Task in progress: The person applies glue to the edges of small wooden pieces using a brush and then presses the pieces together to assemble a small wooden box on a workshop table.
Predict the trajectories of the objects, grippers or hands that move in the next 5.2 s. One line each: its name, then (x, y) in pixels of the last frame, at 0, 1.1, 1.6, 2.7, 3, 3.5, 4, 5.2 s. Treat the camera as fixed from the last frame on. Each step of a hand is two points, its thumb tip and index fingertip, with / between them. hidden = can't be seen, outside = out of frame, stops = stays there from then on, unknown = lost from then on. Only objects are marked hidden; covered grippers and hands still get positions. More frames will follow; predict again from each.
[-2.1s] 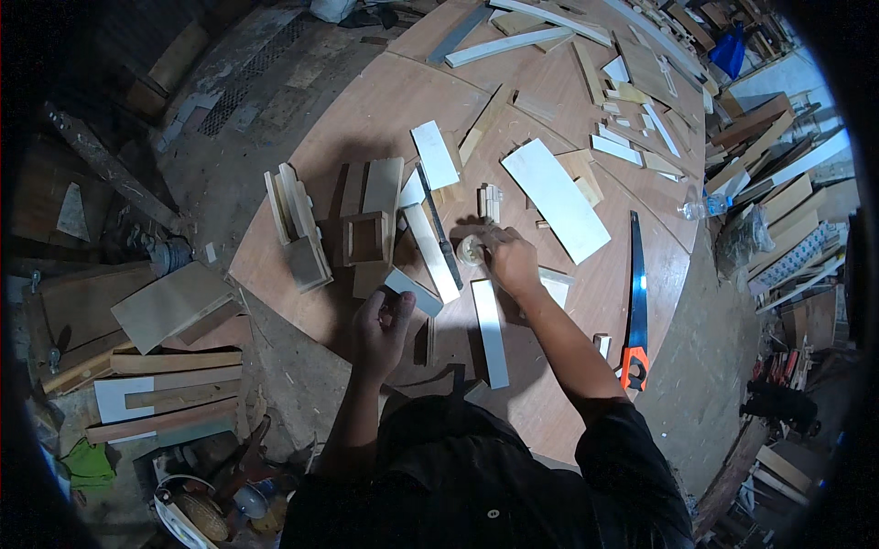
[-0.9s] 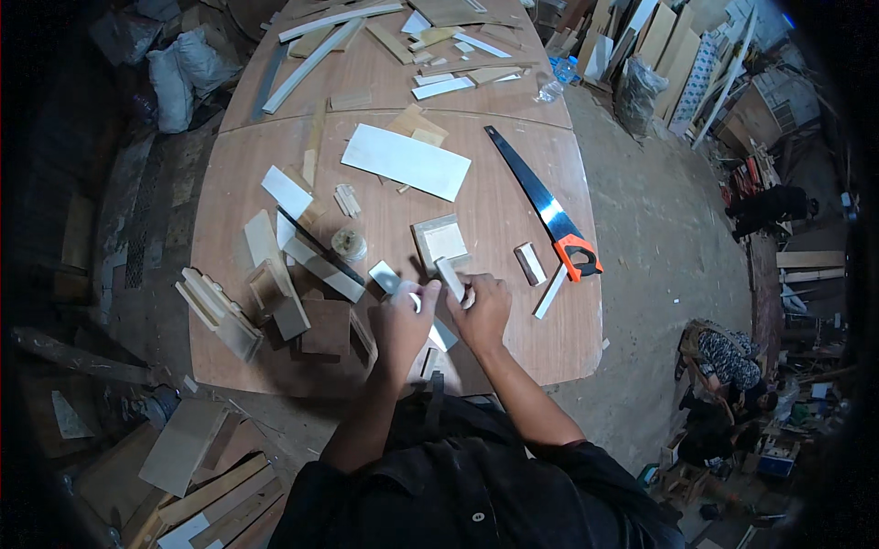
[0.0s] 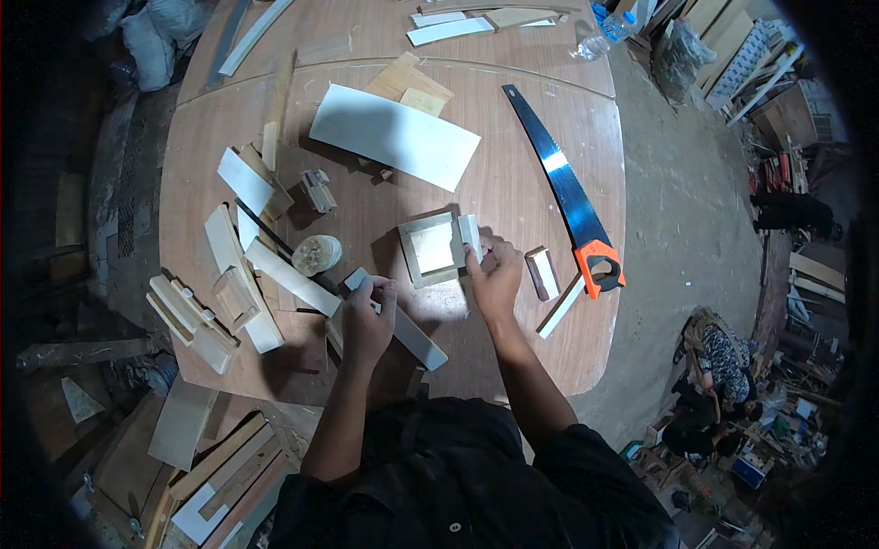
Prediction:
small wooden strip: (471, 237) (470, 263) (455, 315) (426, 404) (389, 403) (391, 414) (369, 401) (420, 435)
left hand: (392, 285)/(387, 289) (383, 289)/(380, 291) (425, 326)/(428, 293) (423, 419)/(400, 395) (382, 418)/(371, 393) (305, 387)/(315, 363) (293, 395)/(304, 375) (318, 391)/(333, 380)
right hand: (470, 250)/(481, 243) (480, 272)/(460, 262) (474, 308)/(453, 316) (438, 431)/(434, 385) (395, 430)/(397, 390) (394, 435)/(386, 366) (373, 422)/(398, 372) (431, 438)/(439, 443)

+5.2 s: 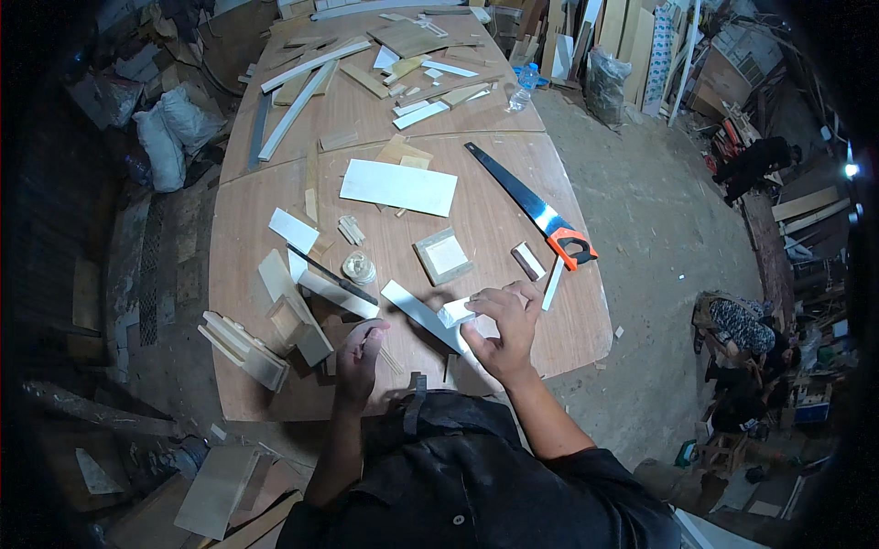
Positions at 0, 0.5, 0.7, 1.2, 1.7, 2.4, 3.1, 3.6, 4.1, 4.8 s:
small wooden strip: (459, 312) (488, 269) (488, 270) (471, 268) (466, 278) (473, 284) (472, 249) (467, 253) stops
left hand: (375, 332)/(386, 328) (416, 303)/(422, 298) (463, 295)/(453, 279) (474, 275)/(469, 270) (470, 274)/(471, 278) (463, 283)/(460, 265) (399, 285)/(396, 277) (396, 296)/(393, 290) stops
right hand: (468, 322)/(473, 306) (487, 281)/(491, 262) (492, 278)/(498, 254) (477, 278)/(481, 254) (480, 285)/(482, 267) (490, 289)/(490, 267) (471, 258)/(482, 256) stops

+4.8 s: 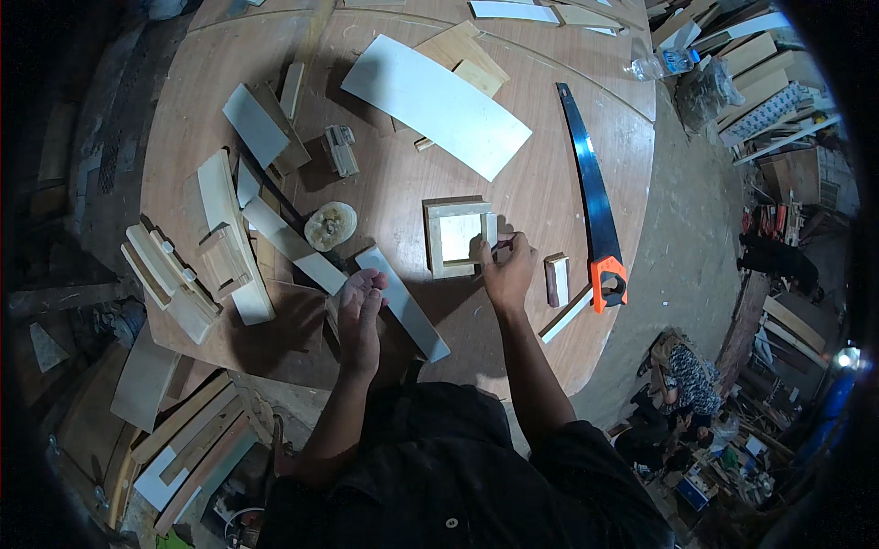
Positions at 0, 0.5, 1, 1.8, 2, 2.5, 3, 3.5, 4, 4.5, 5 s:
small wooden strip: (489, 232) (488, 233) (487, 233) (483, 234) (483, 234) (477, 239) (464, 242) stops
left hand: (375, 290)/(373, 271) (376, 288)/(376, 270) (378, 286)/(377, 270) (381, 285)/(380, 268) (383, 282)/(382, 266) (420, 245)/(404, 232) (407, 245)/(392, 233) (406, 246)/(392, 233) (406, 248)/(395, 235) (404, 249)/(388, 237) (404, 250)/(386, 236)
right hand: (485, 247)/(505, 242) (484, 246)/(502, 245) (483, 247)/(500, 243) (480, 246)/(498, 238) (487, 243)/(500, 238) (499, 249)/(495, 242) (484, 257)/(481, 250) (481, 258)/(479, 250) (489, 243)/(485, 231) stops

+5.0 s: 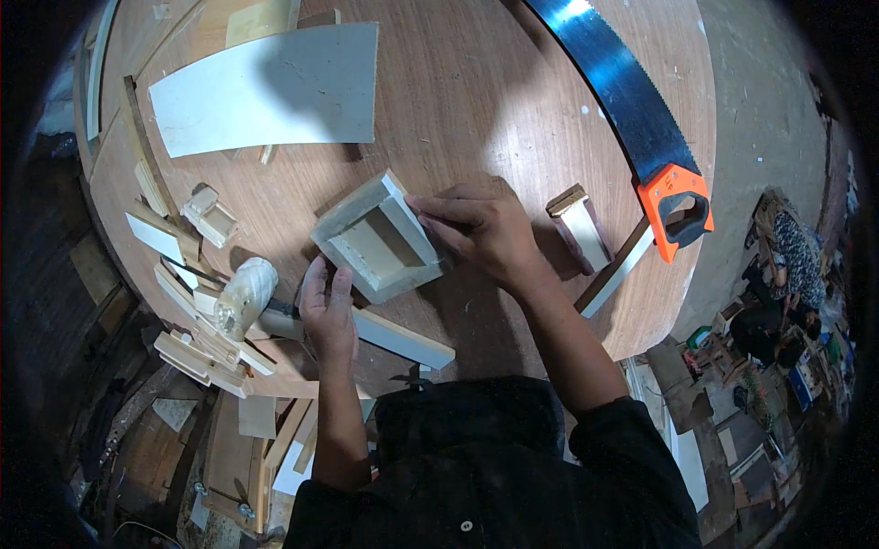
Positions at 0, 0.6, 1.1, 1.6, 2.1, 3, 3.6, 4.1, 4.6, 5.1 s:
left hand: (341, 269)/(327, 250) (344, 269)/(328, 250) (401, 260)/(387, 241) (404, 247)/(386, 233) (402, 248)/(376, 225) (407, 247)/(376, 224) (410, 250)/(374, 222) (408, 252)/(374, 226) (412, 262)/(369, 226) (412, 264)/(389, 244)
right hand: (430, 223)/(417, 202) (453, 242)/(447, 224) (459, 248)/(450, 231) (453, 252)/(442, 238) (451, 250)/(445, 237) (447, 250)/(425, 218) (446, 250)/(422, 218) (445, 250)/(419, 218) (447, 250)/(421, 218) (446, 246)/(427, 219)

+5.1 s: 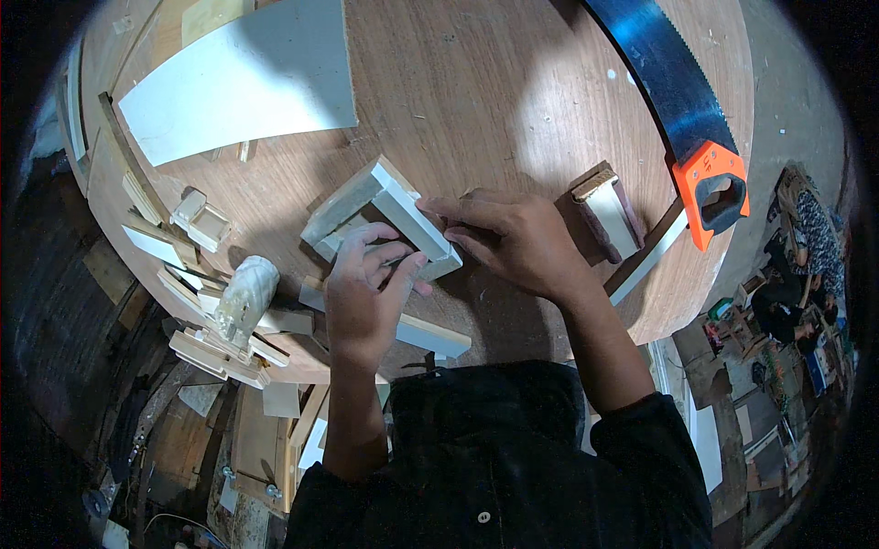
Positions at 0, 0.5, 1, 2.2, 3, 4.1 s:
left hand: (418, 255)/(392, 233) (419, 254)/(400, 238) (421, 256)/(399, 235) (418, 253)/(390, 229) (416, 254)/(388, 227) (383, 261)/(364, 235)
right hand: (454, 234)/(431, 206) (457, 234)/(430, 204) (464, 236)/(433, 207) (454, 237)/(436, 200) (454, 235)/(445, 210) (468, 216)/(450, 202)

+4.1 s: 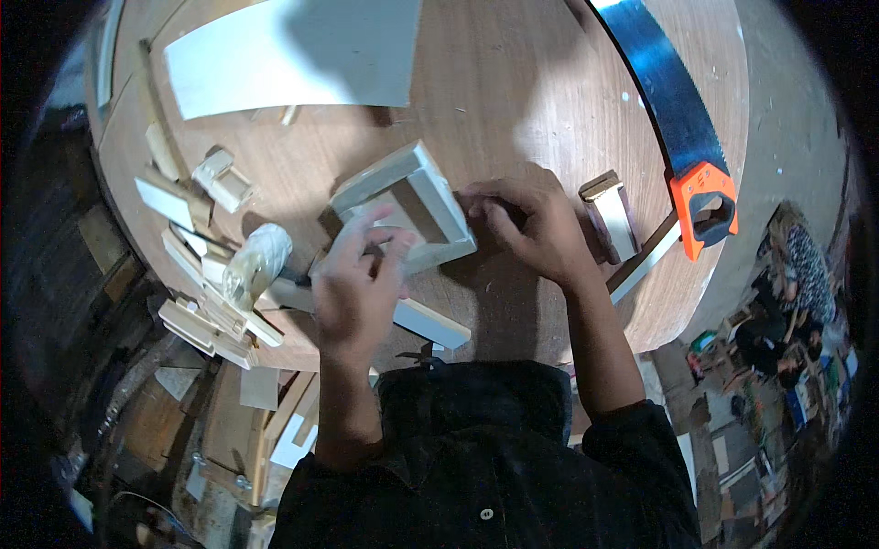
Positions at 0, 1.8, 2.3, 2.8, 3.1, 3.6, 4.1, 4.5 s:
small wooden strip: (438, 205) (451, 342) outside outside outside outside outside outside
small square wooden box: (404, 213) (390, 358) outside outside outside outside outside outside
left hand: (406, 236)/(388, 211) (285, 355)/(336, 337) outside/(235, 523) outside/(236, 544) outside/(226, 534) outside/(245, 538) outside outside/(253, 536)
right hand: (488, 205)/(472, 192) (502, 357)/(470, 320) outside outside outside outside outside outside

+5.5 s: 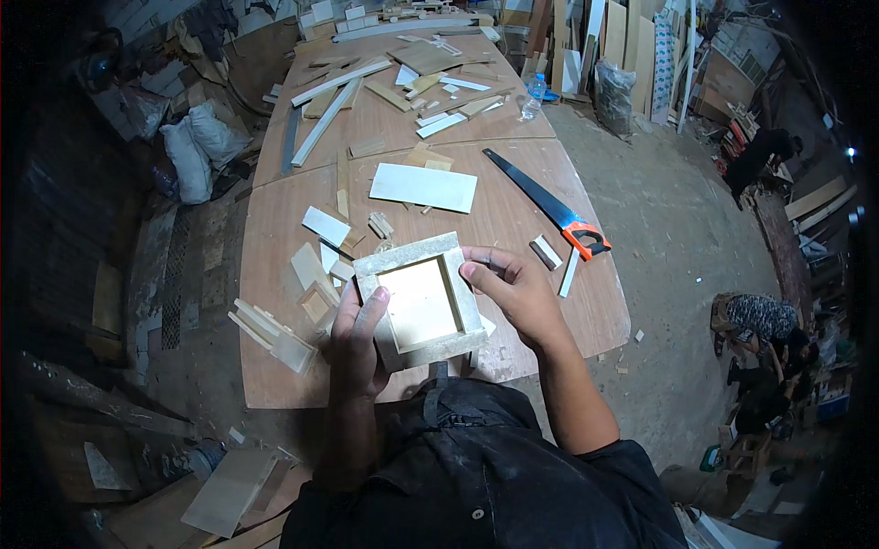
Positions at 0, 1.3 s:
small wooden strip: (463, 290) (536, 280)
small square wooden box: (419, 302) (506, 284)
left hand: (383, 289)/(389, 268) (479, 270)/(479, 262)
right hand: (464, 268)/(458, 256) (534, 265)/(523, 280)

